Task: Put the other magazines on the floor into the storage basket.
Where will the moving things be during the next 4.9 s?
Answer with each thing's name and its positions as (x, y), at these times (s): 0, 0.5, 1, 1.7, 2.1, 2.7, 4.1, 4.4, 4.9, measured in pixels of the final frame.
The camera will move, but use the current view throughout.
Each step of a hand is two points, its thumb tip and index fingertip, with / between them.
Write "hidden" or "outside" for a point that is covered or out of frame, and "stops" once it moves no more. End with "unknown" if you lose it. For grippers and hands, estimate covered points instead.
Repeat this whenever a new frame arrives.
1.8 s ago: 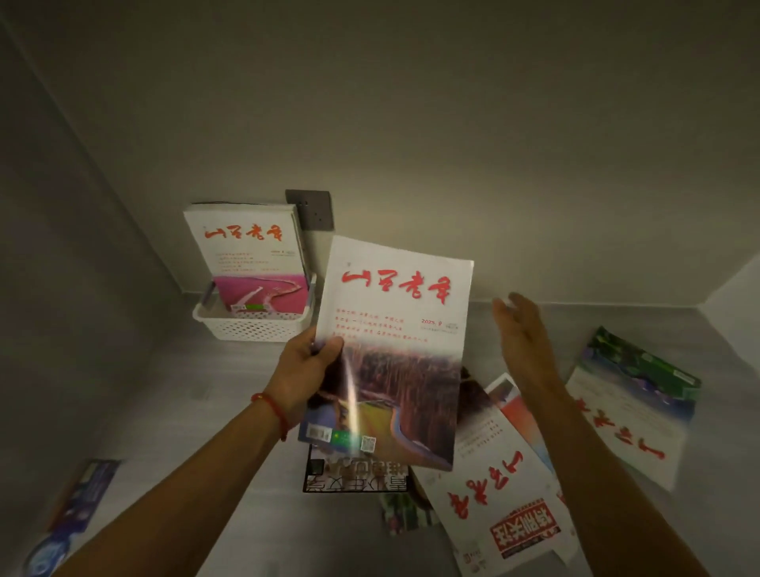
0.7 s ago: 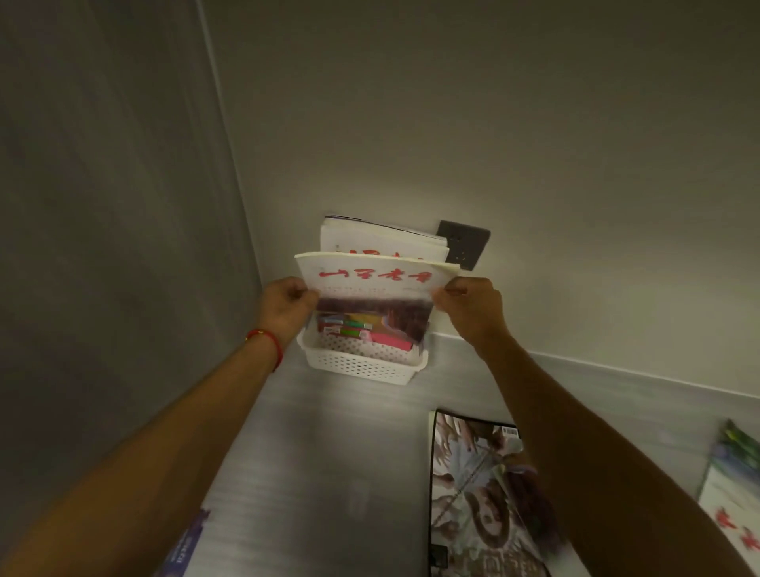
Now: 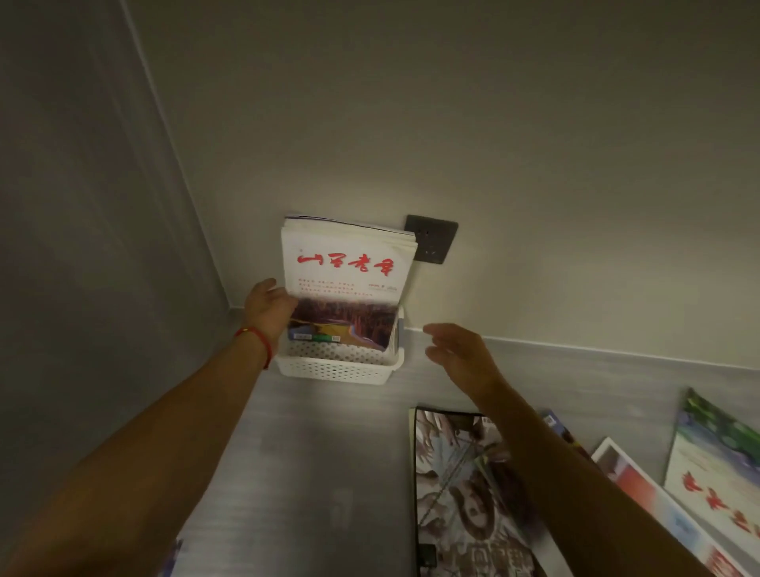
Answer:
white magazine with autumn forest cover: (517, 506) (539, 513) (528, 489) (444, 351) (414, 350) (401, 358) (334, 288) (345, 302) (348, 297)
left hand: (294, 300)/(276, 285) (419, 472)/(428, 438) (544, 491)/(556, 451) (471, 434)/(472, 462) (421, 436)/(423, 462) (370, 443)/(376, 447) (277, 281)/(279, 274) (294, 297)/(293, 298) (323, 346)/(321, 332)
right hand: (429, 352)/(425, 332) (586, 499)/(606, 474) (658, 507)/(647, 490) (610, 459)/(593, 447) (583, 484)/(577, 424) (502, 458)/(496, 450) (391, 277)/(391, 282) (392, 309)/(386, 292) (484, 424)/(474, 408)

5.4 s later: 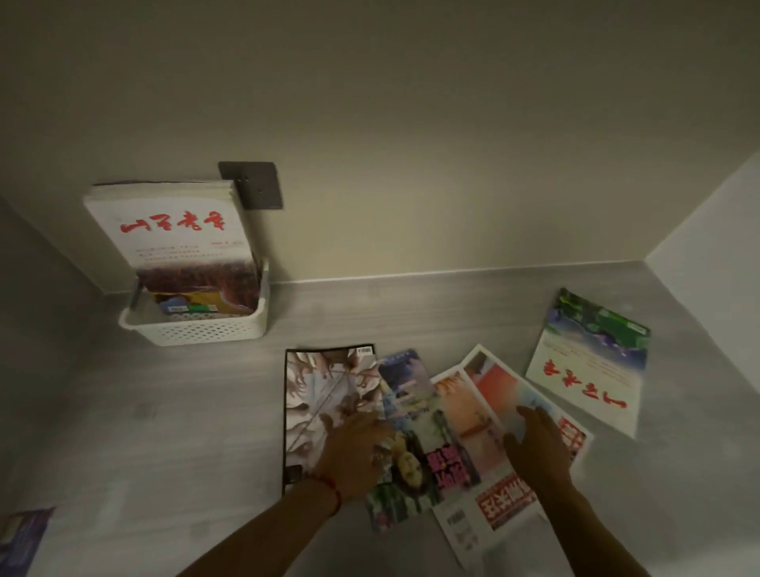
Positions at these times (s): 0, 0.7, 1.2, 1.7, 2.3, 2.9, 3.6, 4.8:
white magazine with green landscape cover: (591, 359) (579, 352) (568, 305) (432, 386) (213, 287) (183, 255) (192, 263) (181, 256)
left hand: (387, 451)/(396, 422) (449, 487)/(455, 442) (427, 414)/(448, 390) (415, 359)/(419, 327) (121, 276)/(128, 261) (101, 248)/(105, 248) (120, 249)/(111, 258) (225, 381)/(230, 362)
right hand: (504, 433)/(518, 410) (601, 420)/(640, 423) (640, 366)/(645, 347) (457, 298)/(443, 289) (260, 262)/(262, 253) (216, 228)/(226, 231) (234, 288)/(230, 286) (366, 398)/(369, 410)

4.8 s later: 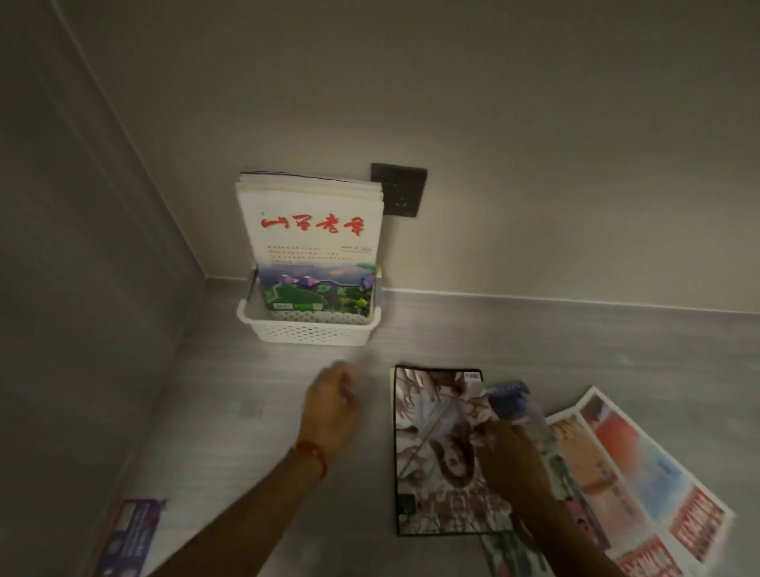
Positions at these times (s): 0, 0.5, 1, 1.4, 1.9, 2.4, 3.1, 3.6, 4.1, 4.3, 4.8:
black-bordered magazine with girl and hands cover: (446, 450) (452, 445) (404, 420) (317, 296) (292, 263) (299, 264) (307, 276) stops
magazine with woman and pink title: (540, 476) (540, 476) (540, 476) (540, 476) (540, 476) (540, 476) (499, 474) (518, 473) (462, 427) (405, 374) (297, 239)
left hand: (349, 394)/(355, 375) (401, 469)/(383, 426) (372, 390)/(377, 377) (275, 314)/(279, 295) (245, 263)/(245, 283) (260, 280)/(249, 262) (424, 461)/(435, 430) (516, 451)/(525, 411) (427, 389)/(438, 394) (351, 365)/(362, 368) (228, 251)/(234, 260)
right hand: (486, 433)/(485, 445) (482, 432)/(477, 423) (453, 330)/(455, 285) (399, 275)/(392, 279) (354, 243)/(347, 253) (353, 278)/(347, 261) (523, 476)/(556, 460) (562, 457)/(551, 427) (568, 359)/(580, 331) (472, 367)/(458, 367) (352, 230)/(353, 245)

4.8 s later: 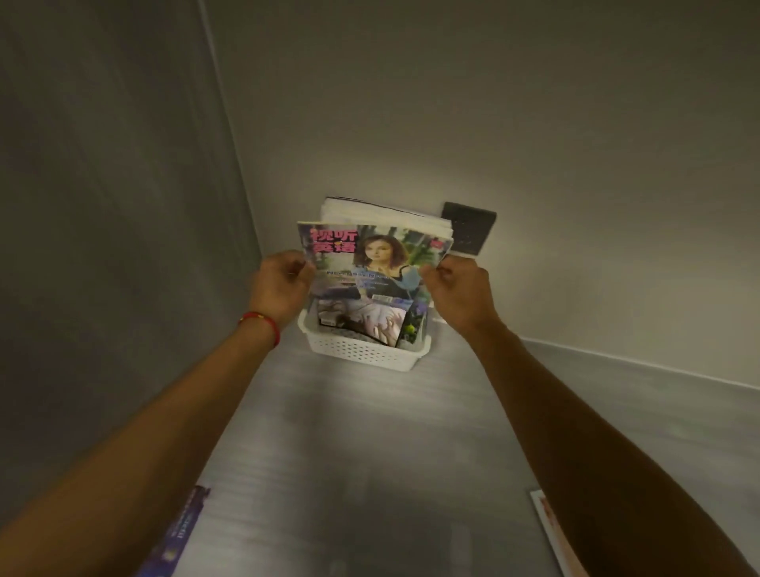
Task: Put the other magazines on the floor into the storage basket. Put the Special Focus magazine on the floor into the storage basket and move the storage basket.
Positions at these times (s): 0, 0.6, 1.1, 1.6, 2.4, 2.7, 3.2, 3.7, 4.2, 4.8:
magazine with woman and pink title: (370, 264) (368, 299) (359, 285) (359, 285) (359, 285) (359, 285) (359, 285) (359, 285) hidden hidden
Special Focus magazine with pink cover: (552, 535) (552, 535) (552, 535) outside (611, 533) (550, 490) (421, 330) (368, 293) (369, 293) (386, 308)
Special Focus magazine with blue-red cover: (697, 549) (697, 549) (697, 549) (697, 549) (697, 549) (697, 549) (697, 549) (697, 549) (697, 549) (678, 568)
left hand: (309, 267)/(312, 275) (324, 292)/(320, 292) (364, 373)/(374, 348) (538, 557)/(557, 508) (640, 548)/(662, 513) (536, 456)/(552, 452) (372, 317)/(374, 309) (321, 291)/(327, 287) (328, 285)/(328, 282) (482, 484)/(496, 448)
right hand: (426, 263)/(424, 277) (411, 298)/(406, 288) (494, 413)/(486, 386) outside (706, 559)/(683, 529) (744, 452)/outside (498, 323)/(494, 323) (426, 282)/(419, 295) (427, 322)/(425, 301) (661, 560)/(659, 539)

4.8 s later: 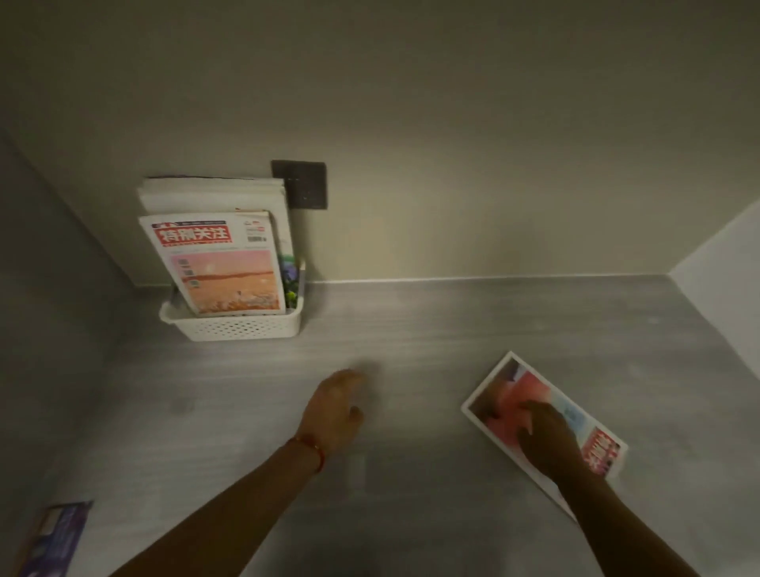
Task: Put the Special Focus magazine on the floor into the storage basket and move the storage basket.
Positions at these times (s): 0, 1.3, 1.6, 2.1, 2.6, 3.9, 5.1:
Special Focus magazine with blue-red cover: (544, 431) (476, 409) (329, 365) (187, 240) (208, 257) (212, 282) outside
white perforated storage basket: (234, 325) (234, 325) (234, 325) (234, 325) (234, 325) (238, 344) (119, 551)
left hand: (354, 410)/(365, 377) (422, 371)/(429, 361) (281, 345)/(287, 324) (142, 249)/(151, 253) (172, 267)/(165, 267) (206, 309)/(192, 282) outside
right hand: (514, 426)/(515, 411) (523, 319)/(522, 299) (396, 337)/(390, 328) (261, 234)/(264, 236) (268, 256)/(272, 254) (253, 289)/(269, 271) (41, 506)/(37, 463)

